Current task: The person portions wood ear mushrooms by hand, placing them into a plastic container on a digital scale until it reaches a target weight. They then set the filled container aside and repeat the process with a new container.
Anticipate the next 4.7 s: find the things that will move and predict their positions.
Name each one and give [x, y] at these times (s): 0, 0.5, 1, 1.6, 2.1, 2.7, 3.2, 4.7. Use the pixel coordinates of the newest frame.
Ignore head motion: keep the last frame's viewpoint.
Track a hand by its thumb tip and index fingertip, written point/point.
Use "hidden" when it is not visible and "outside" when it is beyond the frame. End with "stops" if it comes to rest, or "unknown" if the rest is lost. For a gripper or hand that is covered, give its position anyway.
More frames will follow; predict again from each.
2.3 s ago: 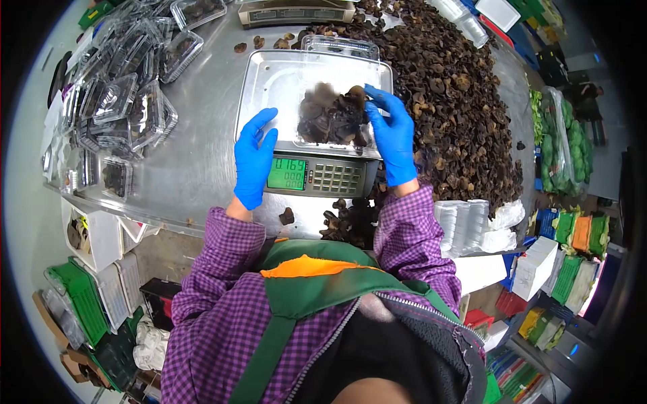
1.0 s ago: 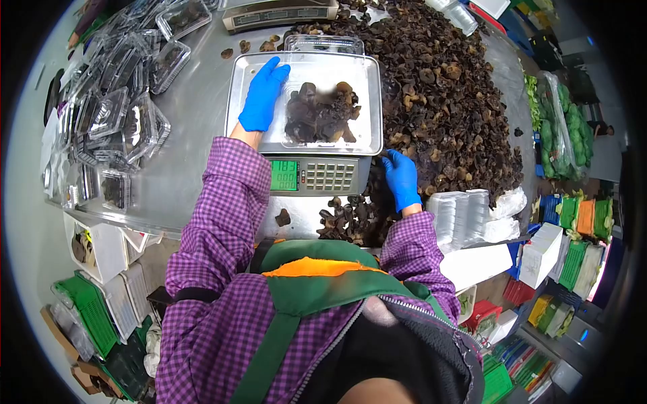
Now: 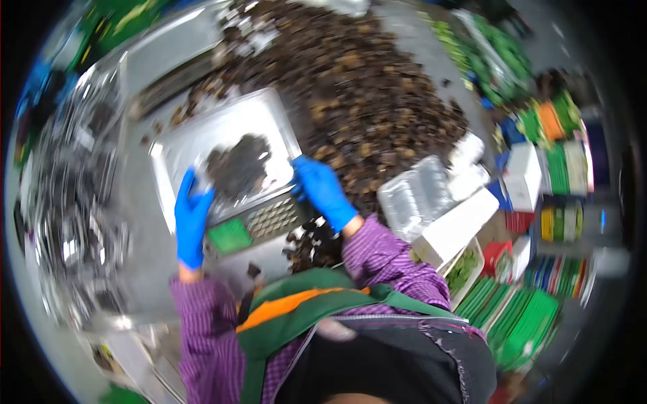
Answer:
clear plastic clamshell container: [240, 170] [242, 168] [235, 165] [235, 165] [231, 161] [154, 189] hidden hidden
clear plastic clamshell container: hidden hidden hidden [412, 202] [416, 202] [447, 175] [380, 151] [226, 162]
left hand: [211, 194]/[191, 169] [218, 220]/[200, 179] [199, 221]/[180, 200] [173, 248]/[164, 231] [220, 163]/[187, 146] [136, 198]/[134, 187] [48, 230]/[39, 223] [200, 187]/[187, 167]
right hand: [294, 162]/[290, 174] [285, 172]/[282, 165] [320, 194]/[319, 178] [396, 216]/[399, 208] [425, 212]/[422, 206] [463, 187]/[459, 180] [402, 184]/[399, 174] [335, 96]/[335, 84]

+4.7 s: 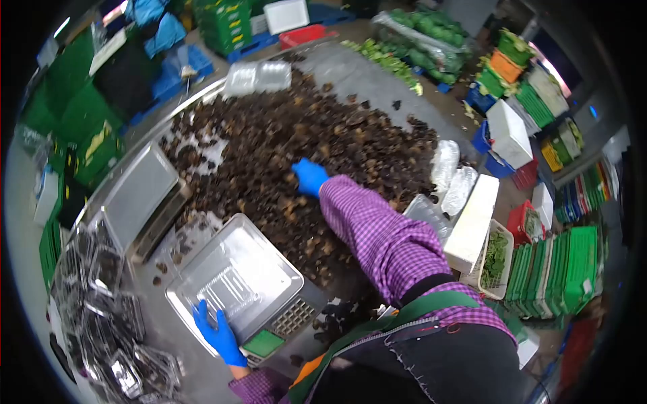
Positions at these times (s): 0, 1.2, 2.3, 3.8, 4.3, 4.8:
handful of wood ear mushrooms: [298, 176] [236, 299] [241, 293] stops
left hand: [220, 315]/[203, 304] [251, 319]/[218, 303] [220, 368]/[208, 358] [233, 357]/[221, 347] [226, 357]/[214, 346] [227, 337]/[207, 324]
right hand: [300, 183]/[295, 172] [256, 310]/[216, 289] [336, 259]/[334, 252] [265, 312]/[254, 300] [301, 282]/[294, 271] [335, 267]/[330, 255]

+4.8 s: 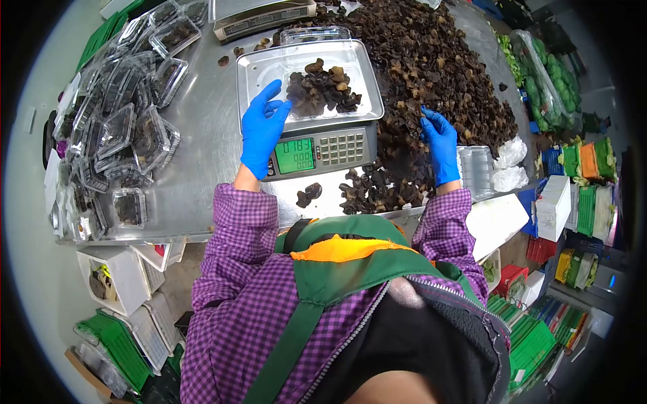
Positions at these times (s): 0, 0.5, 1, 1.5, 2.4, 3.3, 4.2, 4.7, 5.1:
left hand: [289, 105]/[278, 84] [298, 94]/[294, 73] [320, 141]/[321, 126] [319, 197]/[320, 187] [304, 195]/[306, 188] [305, 196]/[306, 190] [306, 197]/[308, 198] [311, 204]/[311, 200] [326, 203]/[327, 196]
right hand: [421, 120]/[421, 111] [424, 118]/[423, 109] [401, 135]/[402, 132] [469, 121]/[470, 123] [573, 142]/[570, 140] [492, 106]/[491, 102] [381, 87]/[377, 71] [343, 104]/[337, 78] [393, 96]/[394, 79]

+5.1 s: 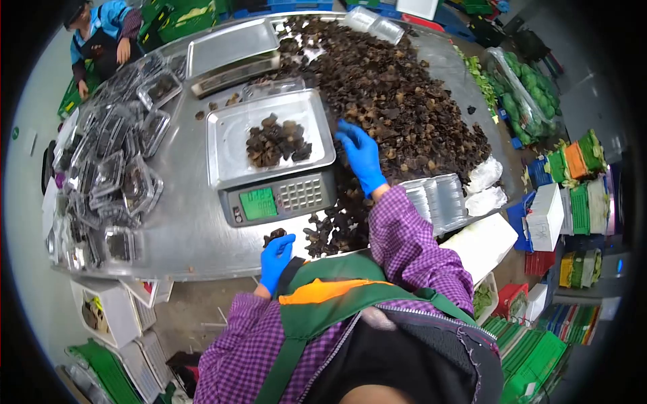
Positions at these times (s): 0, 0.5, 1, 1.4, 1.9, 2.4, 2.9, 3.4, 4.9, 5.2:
clear plastic clamshell container: [277, 138] [277, 138] [277, 138] [277, 138] [277, 138] [273, 144] [276, 143] [273, 140] [266, 140] [239, 135]
clear plastic clamshell container: hidden hidden hidden hidden hidden hidden hidden [427, 205] [431, 142] [385, 139]
handful of wood ear mushrooms: [278, 142] [278, 142] [278, 142] [278, 142] [278, 142] [278, 142] [278, 142] [278, 142] [274, 138] [250, 135]
left hand: [289, 246]/[290, 239] [236, 155]/[233, 141] [264, 158]/[258, 143] [240, 139]/[230, 125] [225, 112]/[232, 104] [248, 160]/[238, 146] [249, 167]/[243, 144] [195, 206]/[191, 195] [262, 130]/[251, 125] [228, 127]/[227, 121]
right hand: [341, 139]/[341, 123] [353, 184]/[353, 179] [352, 188]/[350, 179] [352, 187]/[351, 179] [352, 179]/[357, 170] [311, 146]/[315, 140] [311, 152]/[312, 152] [409, 201]/[416, 185] [419, 187]/[420, 181] [388, 188]/[386, 180]

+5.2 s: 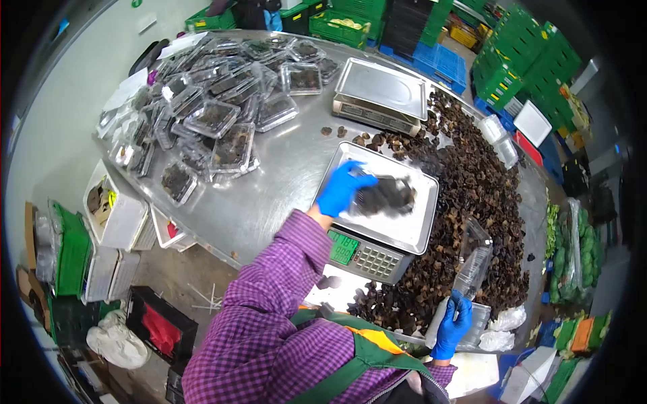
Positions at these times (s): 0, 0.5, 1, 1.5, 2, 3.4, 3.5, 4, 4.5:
clear plastic clamshell container: [472, 263] [452, 246] [392, 206] [387, 201] stops
handful of wood ear mushrooms: hidden hidden hidden hidden [474, 227] [382, 205] stops
small handful of wood ear mushrooms: hidden hidden hidden hidden hidden hidden [447, 232] [441, 210] [406, 201]
left hand: [367, 175]/[367, 167] [223, 75]/[226, 73] [375, 209]/[369, 184] [364, 218]/[356, 194] [366, 220]/[365, 195] [373, 208]/[374, 189] [371, 207]/[372, 188] [382, 216]/[376, 185] [379, 212]/[377, 186]
right hand: [452, 302]/[455, 295] [433, 281]/[437, 269] [434, 263]/[454, 237] [513, 253]/[526, 261] [486, 238]/[488, 227] [446, 234]/[467, 220] [441, 237]/[455, 223] [439, 218]/[445, 205] [441, 177]/[435, 171]

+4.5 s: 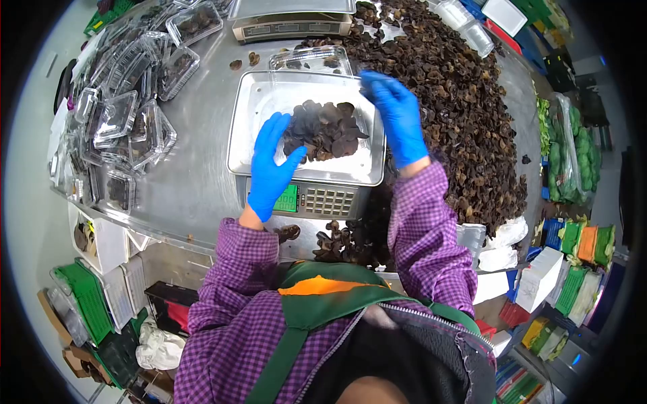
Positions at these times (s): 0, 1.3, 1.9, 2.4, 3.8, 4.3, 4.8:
clear plastic clamshell container: [321, 125] [321, 125] [316, 129] [318, 125] [325, 119] [152, 64] hidden
clear plastic clamshell container: hidden hidden hidden hidden [451, 248] [510, 228] [312, 135]
handful of wood ear mushrooms: [317, 134] [317, 134] [317, 134] [317, 134] [324, 121] [146, 63] hidden
small handful of wood ear mushrooms: [338, 125] [338, 125] [338, 125] [338, 125] [340, 119] [144, 56] hidden
left hand: [301, 151]/[287, 119] [261, 101]/[255, 86] [270, 103]/[265, 82] [287, 161]/[274, 131] [302, 113]/[280, 102] [116, 92]/[124, 80] [249, 107]/[243, 83]
right hand: [375, 84]/[366, 75] [425, 136]/[424, 126] [428, 150]/[429, 146] [363, 140]/[361, 137] [438, 254]/[436, 256] [495, 259]/[498, 253] [348, 189]/[355, 155]

